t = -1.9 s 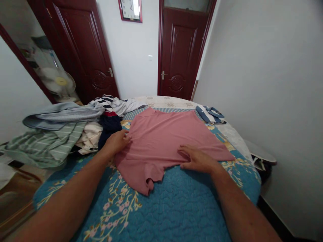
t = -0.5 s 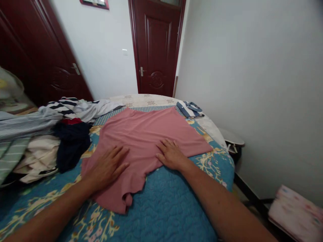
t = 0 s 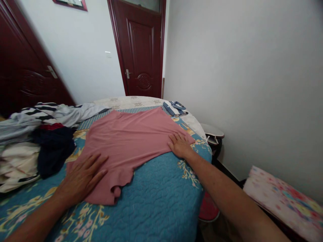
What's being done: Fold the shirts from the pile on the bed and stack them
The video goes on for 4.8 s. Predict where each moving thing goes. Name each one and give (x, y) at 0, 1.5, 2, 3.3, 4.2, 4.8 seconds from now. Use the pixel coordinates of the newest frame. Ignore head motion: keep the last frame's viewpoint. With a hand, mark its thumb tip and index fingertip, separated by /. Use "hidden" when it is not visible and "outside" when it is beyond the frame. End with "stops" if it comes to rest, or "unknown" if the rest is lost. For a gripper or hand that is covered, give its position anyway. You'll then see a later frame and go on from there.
pink T-shirt: (130, 139) (136, 141) (132, 141) (135, 126) (136, 133) (136, 132)
left hand: (100, 174)/(110, 164) (78, 181)/(88, 177) (75, 182)/(77, 180) (92, 140)/(88, 136) (78, 151)/(76, 146) unknown
right hand: (168, 143)/(170, 136) (191, 141)/(188, 139) (192, 144)/(190, 142) (173, 120)/(174, 118) (177, 127)/(178, 126) (178, 124)/(179, 122)

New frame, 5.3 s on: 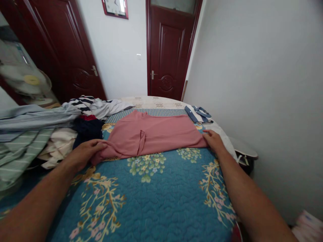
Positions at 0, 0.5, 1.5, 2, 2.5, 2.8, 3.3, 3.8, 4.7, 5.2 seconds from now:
left hand: (108, 145)/(109, 144) (109, 144)/(109, 143) (119, 149)/(122, 146) (114, 138)/(113, 144) (111, 142)/(108, 148) (110, 153)/(112, 145) (110, 147)/(106, 148) (108, 147)/(103, 153) (107, 145)/(105, 145) (134, 148)/(134, 139)
right hand: (204, 134)/(203, 131) (203, 139)/(201, 136) (189, 139)/(188, 137) (184, 137)/(185, 137) (147, 149)/(145, 151) (136, 144)/(131, 139) (138, 144)/(135, 138) (135, 146)/(135, 136) (140, 143)/(142, 132) (141, 142)/(149, 131)

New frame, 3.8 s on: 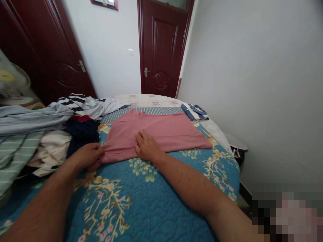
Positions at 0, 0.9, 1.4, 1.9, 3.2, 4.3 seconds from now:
left hand: (105, 150)/(100, 156) (104, 147)/(102, 148) (134, 149)/(132, 140) (134, 148)/(130, 140) (134, 147)/(130, 141) (135, 150)/(129, 141)
right hand: (135, 146)/(134, 136) (140, 143)/(141, 132) (141, 142)/(147, 131) (187, 136)/(190, 131) (216, 145)/(215, 146) (196, 134)/(195, 135)

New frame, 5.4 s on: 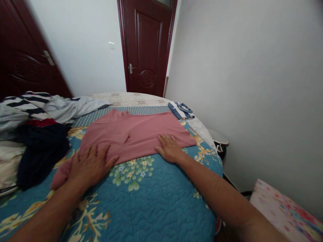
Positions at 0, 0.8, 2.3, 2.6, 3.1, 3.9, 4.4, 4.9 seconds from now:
left hand: (116, 156)/(108, 145) (80, 155)/(82, 148) (80, 155)/(83, 152) (77, 156)/(86, 152) (101, 156)/(106, 149) (105, 162)/(104, 148) (76, 178)/(93, 163) (73, 170)/(86, 160)
right hand: (156, 148)/(158, 137) (185, 134)/(188, 134) (117, 147)/(109, 146) (119, 156)/(112, 154) (113, 154)/(112, 152) (137, 145)/(136, 134) (190, 146)/(183, 141) (189, 141)/(187, 140)

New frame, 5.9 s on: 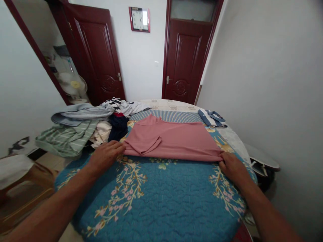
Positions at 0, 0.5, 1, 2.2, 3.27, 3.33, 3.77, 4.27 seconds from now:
pink T-shirt: (172, 141) (169, 143) (168, 146) (171, 146) (169, 150) stops
right hand: (220, 161)/(218, 160) (225, 159)/(220, 157) (202, 127)/(200, 124) unknown

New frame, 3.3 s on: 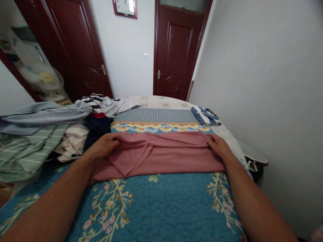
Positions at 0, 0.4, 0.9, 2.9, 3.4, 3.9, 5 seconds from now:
left hand: (124, 146)/(127, 143) (133, 138)/(131, 137) (120, 146)/(124, 143) (116, 137)/(115, 139) unknown
right hand: (207, 140)/(205, 135) (208, 140)/(205, 135) (210, 143)/(206, 134) (213, 131)/(211, 131) (206, 133)/(206, 136) (208, 132)/(208, 134) (209, 135)/(207, 131)

